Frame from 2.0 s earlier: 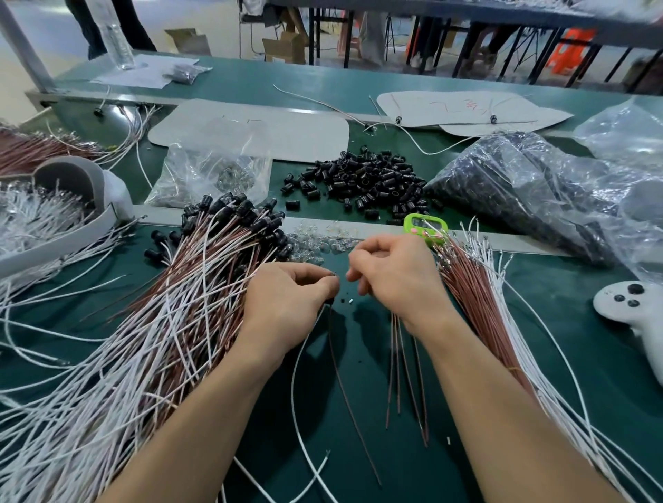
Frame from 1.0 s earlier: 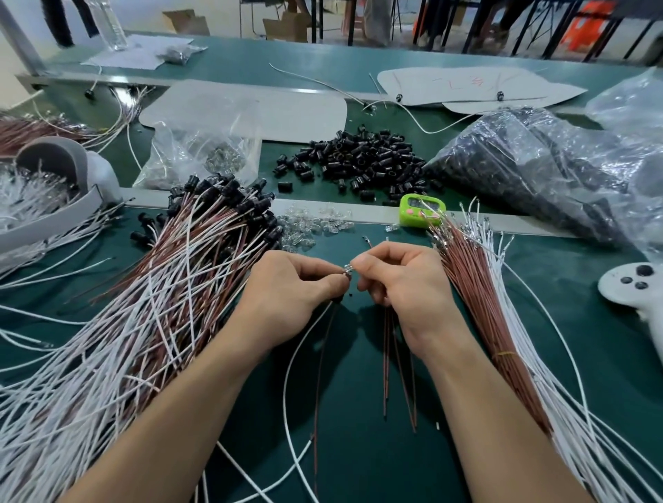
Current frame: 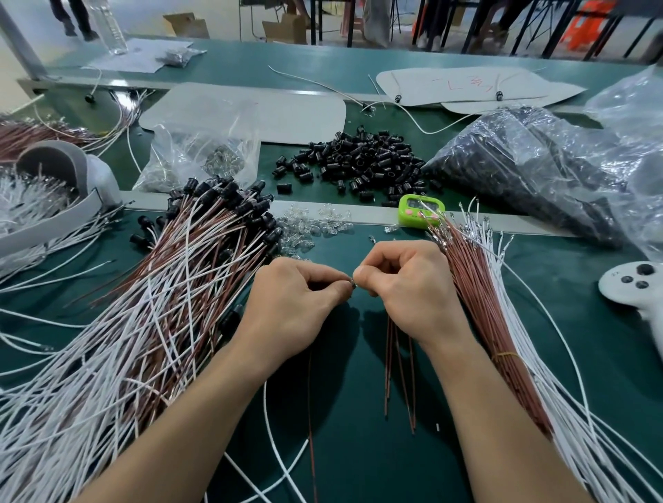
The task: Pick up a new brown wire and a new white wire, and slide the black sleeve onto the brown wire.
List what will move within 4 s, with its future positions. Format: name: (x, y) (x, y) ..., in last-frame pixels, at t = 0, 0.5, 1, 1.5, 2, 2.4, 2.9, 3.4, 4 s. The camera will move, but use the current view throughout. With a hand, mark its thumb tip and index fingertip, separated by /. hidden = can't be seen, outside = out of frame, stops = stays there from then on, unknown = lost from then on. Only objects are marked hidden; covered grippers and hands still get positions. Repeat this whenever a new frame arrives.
white and brown wire pair with black sleeve: (310, 358) (309, 351) (313, 346) (303, 365) (300, 368) (299, 369) (301, 372) (303, 356) (301, 362)
small clear bulb: (352, 282) (352, 275) (351, 267) (348, 274) (349, 275) (349, 276) (351, 283) (355, 282) (359, 281)
left hand: (353, 283)/(361, 273) (346, 279)/(359, 269) (338, 273)/(345, 278) (342, 276)/(348, 278) (342, 276)/(350, 259) (340, 276)/(347, 263) (342, 285)/(352, 287) (336, 279)/(347, 292) (344, 280)/(355, 286)
right hand: (355, 271)/(360, 282) (354, 261)/(361, 274) (357, 254)/(360, 270) (351, 258)/(354, 275) (351, 258)/(357, 279) (351, 258)/(354, 277) (353, 266)/(349, 279) (370, 275)/(385, 293) (355, 267)/(365, 275)

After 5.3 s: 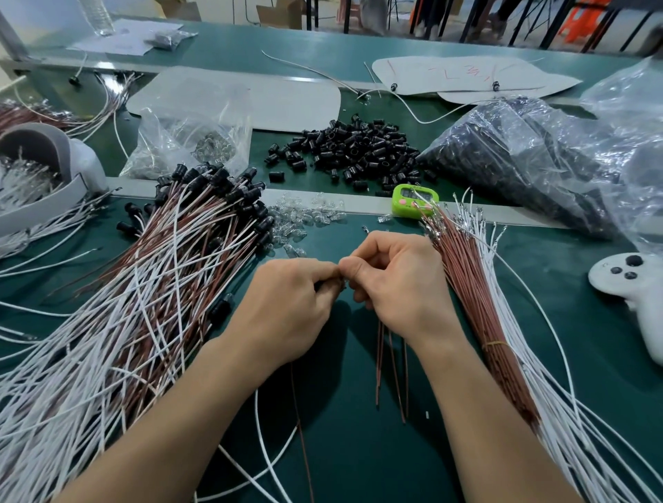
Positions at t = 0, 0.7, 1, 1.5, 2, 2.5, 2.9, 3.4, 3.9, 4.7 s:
white and brown wire pair with black sleeve: (291, 368) (309, 305) (298, 283) (311, 294) (325, 298) (320, 303) (317, 307) (314, 312) (301, 325) (298, 338)
small clear bulb: hidden (344, 252) (315, 229) (325, 242) (334, 243) (336, 240) (347, 254) (348, 261) (346, 274) (346, 287)
left hand: (337, 276)/(341, 291) (337, 263)/(347, 272) (311, 238)/(326, 243) (320, 252)/(331, 258) (332, 250)/(340, 256) (333, 251)/(345, 261) (339, 260)/(350, 274) (339, 269)/(344, 282) (337, 286)/(335, 306) (343, 299)/(339, 323)
right hand: (340, 261)/(351, 274) (346, 231)/(343, 251) (313, 256)/(315, 275) (319, 263)/(323, 268) (343, 249)/(349, 251) (334, 260)/(341, 259) (336, 275)/(347, 273) (337, 285)/(349, 279) (330, 302)/(340, 281) (333, 314)/(339, 291)

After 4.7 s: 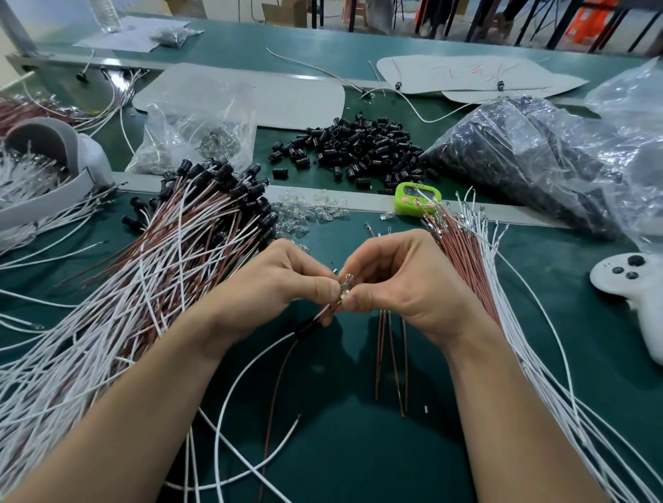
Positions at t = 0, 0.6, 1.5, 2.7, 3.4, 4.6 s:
white and brown wire pair with black sleeve: (300, 331) (299, 321) (297, 319) (325, 269) (324, 258) (345, 270)
small clear bulb: (348, 281) (357, 276) (347, 276) (384, 239) (385, 240) (369, 256)
left hand: (345, 293)/(340, 317) (347, 284)/(337, 308) (335, 292)/(342, 292) (316, 278)/(320, 275) (318, 263)/(324, 254) (344, 282)/(342, 274)
right hand: (335, 308)/(341, 286) (341, 299)/(345, 279) (334, 295)/(335, 277) (364, 253)/(373, 240) (364, 255)/(373, 239) (352, 271)/(357, 258)

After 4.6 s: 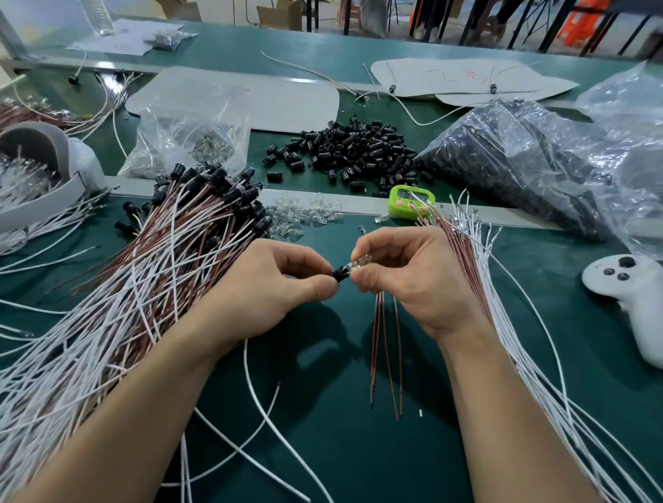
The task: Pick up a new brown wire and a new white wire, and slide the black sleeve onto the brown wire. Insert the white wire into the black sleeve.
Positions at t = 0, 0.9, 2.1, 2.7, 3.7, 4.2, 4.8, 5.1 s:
white and brown wire pair with black sleeve: (339, 274) (340, 268) (341, 272) (346, 262) (354, 240) (283, 161) (190, 240) hidden
left hand: (338, 286)/(336, 278) (333, 274)/(330, 273) (343, 282)/(327, 282) (345, 267)/(333, 293) (316, 258)/(336, 279) (182, 164)/(190, 188) (127, 270)/(110, 252) (265, 236)/(258, 180)
right hand: (346, 275)/(350, 262) (343, 275)/(350, 259) (350, 259)/(330, 266) (355, 244)/(337, 255) (403, 215)/(392, 213) (377, 138)/(374, 146) (265, 198)/(267, 194) (336, 214)/(326, 222)

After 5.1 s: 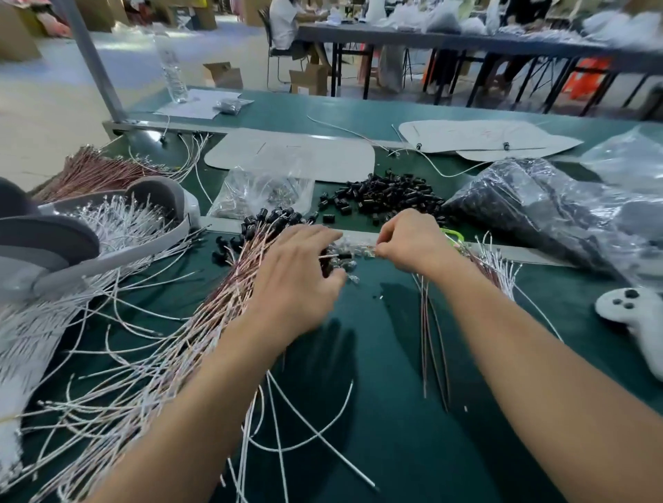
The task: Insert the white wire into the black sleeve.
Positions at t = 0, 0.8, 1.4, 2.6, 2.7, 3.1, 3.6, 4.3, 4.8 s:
single brown wire: (430, 337) (441, 337) (396, 290) (426, 267) (423, 269) (443, 254) (453, 248) (461, 242) (475, 241)
left hand: (340, 264)/(335, 223) (330, 267)/(332, 229) (249, 244)/(269, 220) (374, 219)/(386, 207) (370, 217)/(383, 206) (415, 258)/(408, 256) (380, 281)/(383, 284) (387, 286)/(386, 286) (387, 295)/(386, 282)
right hand: (385, 249)/(377, 255) (426, 294)/(437, 299) (393, 286)/(395, 273) (416, 272)/(416, 263) (413, 277)/(415, 263) (417, 260)/(418, 258) (434, 255)/(430, 255) (424, 262)/(429, 262) (414, 260)/(421, 260)

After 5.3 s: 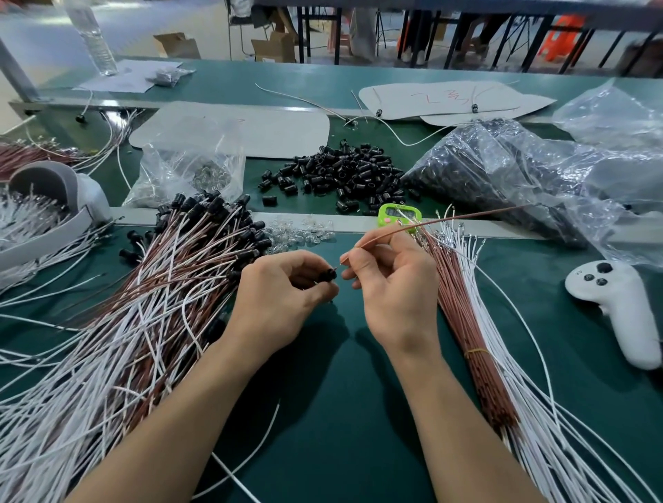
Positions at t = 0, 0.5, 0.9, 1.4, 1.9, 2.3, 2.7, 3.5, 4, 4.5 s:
single brown wire: (425, 222) (415, 243) (419, 244) (411, 257) (412, 263) (415, 263) (416, 260) (426, 286) (432, 292) (467, 286)
black sleeve: (326, 276) (327, 268) (324, 269) (325, 272) (326, 274) (325, 272) (334, 271) (345, 278) (343, 277) (338, 268)
left hand: (335, 289)/(332, 277) (337, 275)/(332, 264) (336, 275)/(331, 266) (340, 280)/(332, 268) (342, 284)/(335, 266) (342, 280)/(333, 261) (341, 276)/(339, 265) (348, 286)/(344, 265) (339, 286)/(344, 268) (334, 277)/(343, 262)
right hand: (353, 247)/(357, 247) (364, 250)/(369, 252) (361, 253)/(367, 258) (354, 264)/(361, 266) (350, 272)/(358, 269) (343, 265)/(346, 272) (343, 267)/(345, 275) (337, 270)/(336, 277) (343, 264)/(343, 266) (381, 264)/(380, 245)

